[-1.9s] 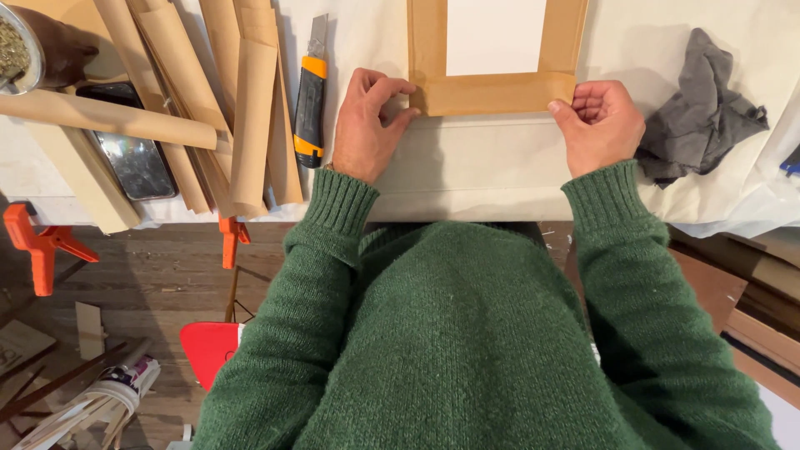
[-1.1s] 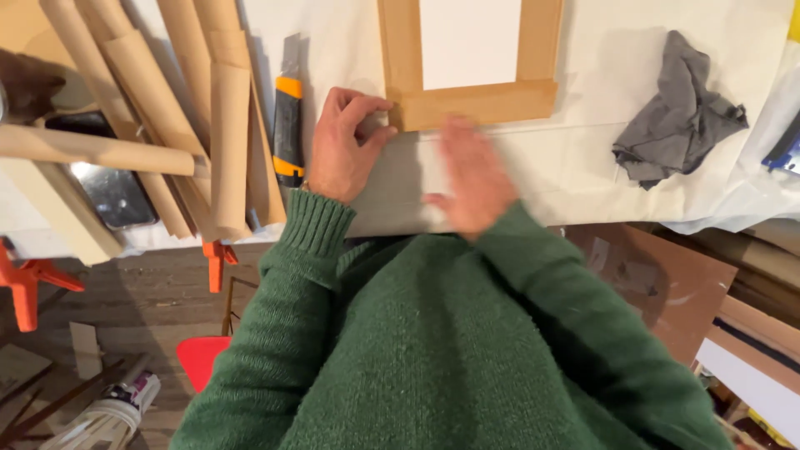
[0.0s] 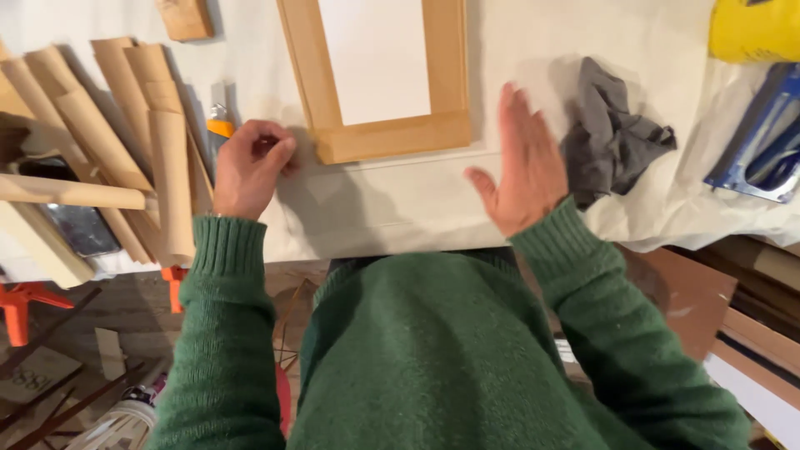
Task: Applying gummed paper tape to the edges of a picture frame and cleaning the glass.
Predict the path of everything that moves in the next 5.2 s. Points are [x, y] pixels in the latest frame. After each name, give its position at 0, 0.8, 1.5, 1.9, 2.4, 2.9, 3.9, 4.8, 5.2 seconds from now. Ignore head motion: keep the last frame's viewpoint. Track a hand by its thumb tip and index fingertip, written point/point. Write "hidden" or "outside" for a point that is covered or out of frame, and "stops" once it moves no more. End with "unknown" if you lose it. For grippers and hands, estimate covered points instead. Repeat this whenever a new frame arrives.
dark grey cloth: [612, 135] [612, 135] [609, 109] [567, 136] [592, 210] [511, 277] [379, 161] [402, 162] [436, 135]
left hand: [290, 138]/[289, 136] [268, 51]/[277, 73] [284, 35]/[290, 60] [459, 136]/[454, 112] [612, 197]/[605, 182] [401, 192]/[401, 196] [291, 82]/[290, 102] [293, 87]/[295, 106] [303, 93]/[306, 109]
right hand: [472, 159]/[524, 83] [329, 174]/[357, 120] [616, 108]/[643, 105] [650, 169]/[639, 175] [604, 256]/[629, 238] [508, 283]/[508, 242] [369, 191]/[377, 153] [375, 184]/[384, 151] [406, 175]/[409, 152]

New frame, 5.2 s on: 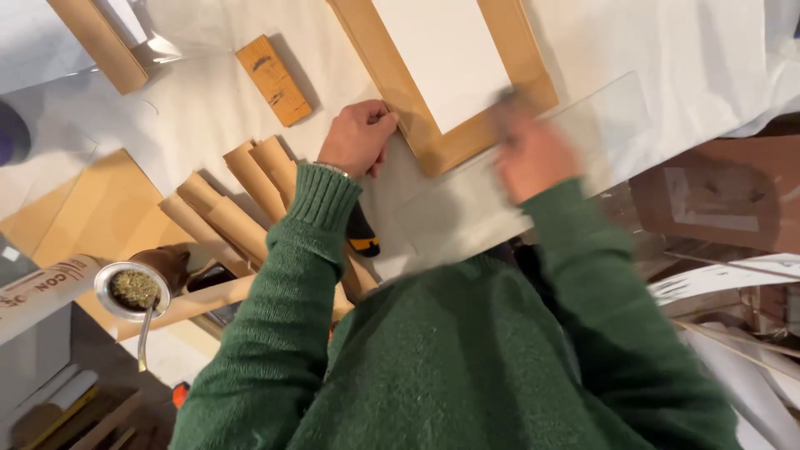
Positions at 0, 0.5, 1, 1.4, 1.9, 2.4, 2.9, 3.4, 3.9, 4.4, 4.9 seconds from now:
dark grey cloth: [508, 112] [575, 70] [540, 111] [554, 139] [420, 208] [455, 207] [506, 231] [649, 4] outside stops
left hand: [387, 120]/[389, 134] [390, 117]/[392, 132] [390, 113]/[393, 130] [390, 116]/[392, 130] [387, 112]/[390, 128] [386, 117]/[391, 134] [394, 115]/[395, 135] [367, 144]/[379, 131] [362, 117]/[334, 82] [346, 102]/[321, 77] [343, 100]/[318, 75]
right hand: [496, 156]/[489, 136] [575, 93]/[580, 82] [558, 117]/[549, 80] [567, 144]/[559, 110] [450, 231]/[435, 201] [444, 224]/[435, 181] [496, 250]/[499, 224] outside outside outside outside

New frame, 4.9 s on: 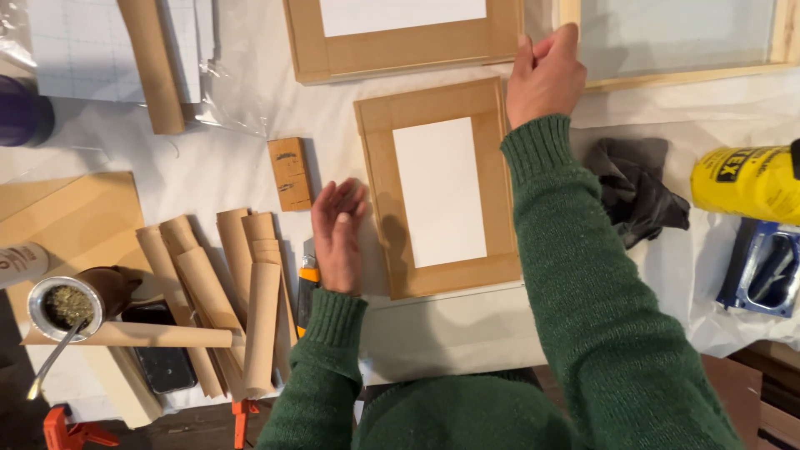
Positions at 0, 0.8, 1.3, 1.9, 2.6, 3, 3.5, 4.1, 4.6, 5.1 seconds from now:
picture frame with brown-taped back: [440, 191] [440, 191] [440, 191] [440, 191] [440, 191] [440, 191] [461, 191] [553, 121] outside outside
left hand: [345, 214]/[333, 184] [352, 219]/[350, 183] [345, 204]/[348, 183] [352, 222]/[341, 210] [418, 288]/[398, 277] [394, 250]/[381, 222] [358, 239]/[371, 206] [442, 155]/[441, 118] outside outside
right hand: [509, 40]/[529, 55] [443, 121]/[471, 116] [557, 290]/[549, 286] outside [692, 289]/[662, 269] [580, 227]/[565, 184] [616, 212]/[560, 180] [735, 162]/[715, 100] outside outside

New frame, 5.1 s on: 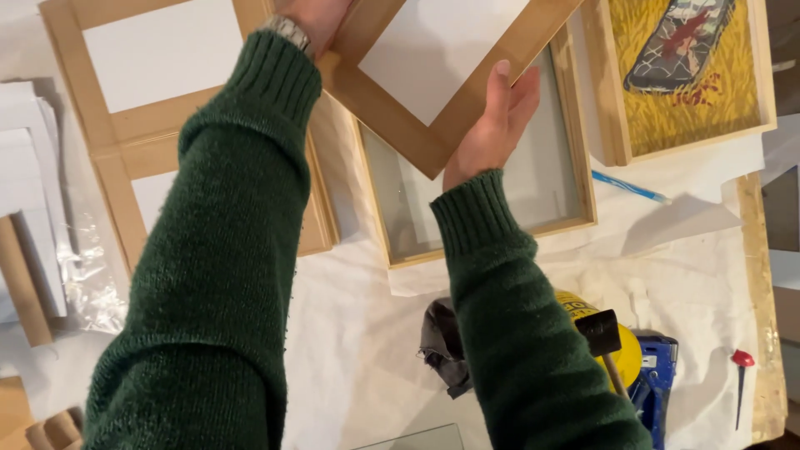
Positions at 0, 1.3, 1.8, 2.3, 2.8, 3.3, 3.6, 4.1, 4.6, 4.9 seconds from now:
picture frame with brown-taped back: [444, 44] [343, 68] [343, 68] [343, 68] [343, 68] hidden hidden hidden hidden hidden
wooden frame with yellow picture and white back: [681, 63] [583, 84] [629, 80] [487, 313] outside outside outside stops
left hand: outside [540, 91]/[497, 79] [574, 92]/[519, 75] [410, 419]/[414, 367] outside outside outside outside outside outside
right hand: [503, 71]/[529, 66] [703, 44]/[676, 46] [782, 49]/[734, 35] unknown

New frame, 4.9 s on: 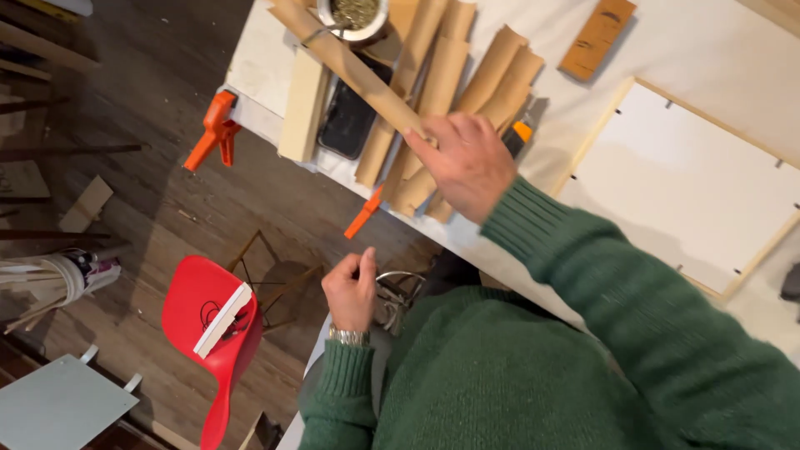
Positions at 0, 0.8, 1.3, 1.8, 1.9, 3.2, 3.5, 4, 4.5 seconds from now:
strip of brown gummed paper tape: [354, 71] [495, 237] [580, 254] [574, 246] [574, 248] [611, 272] stops
black foam brush with wooden handle: outside outside outside outside outside outside outside outside [625, 297]
left hand: [371, 250]/[370, 266] [460, 253]/[462, 226] [537, 223]/[533, 204] [538, 218]/[531, 196] [539, 218]/[532, 197] [616, 311]/[603, 332] [605, 309]/[592, 327] [564, 296]/[575, 283] [531, 271]/[544, 261]
right hand: [438, 161]/[415, 132] [567, 262]/[573, 252] [676, 314]/[677, 318] [673, 306]/[687, 322] [676, 309]/[691, 325] outside outside outside [630, 303]/[637, 305]

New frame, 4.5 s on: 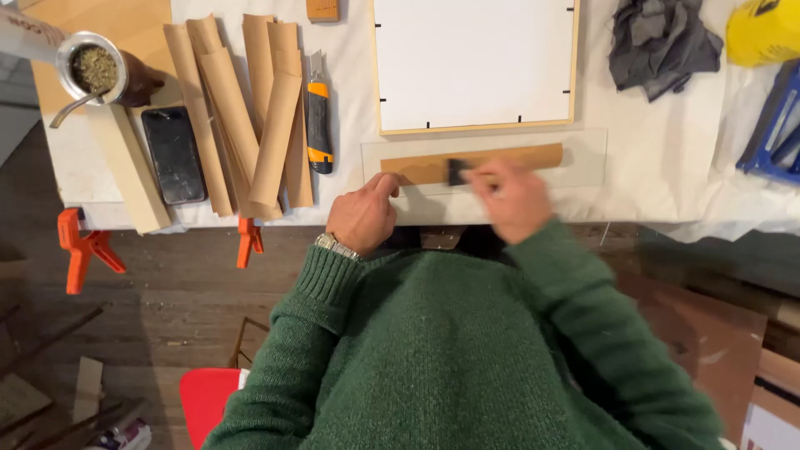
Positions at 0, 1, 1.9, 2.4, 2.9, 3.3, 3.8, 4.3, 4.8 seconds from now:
black foam brush with wooden handle: [481, 175] [563, 152] [538, 154] [608, 163] [743, 72] outside [633, 130] [436, 171] [422, 164]
left hand: [387, 204]/[392, 189] [375, 205]/[387, 185] [386, 202]/[379, 192] [389, 211]/[378, 208] [386, 251]/[374, 235] [411, 264]/[397, 250] [365, 260]/[359, 253] [311, 288]/[308, 283] [305, 278]/[308, 277]
right hand: [474, 176]/[485, 175] [568, 161]/[573, 152] [548, 165]/[554, 158] [619, 177]/[621, 171] unknown

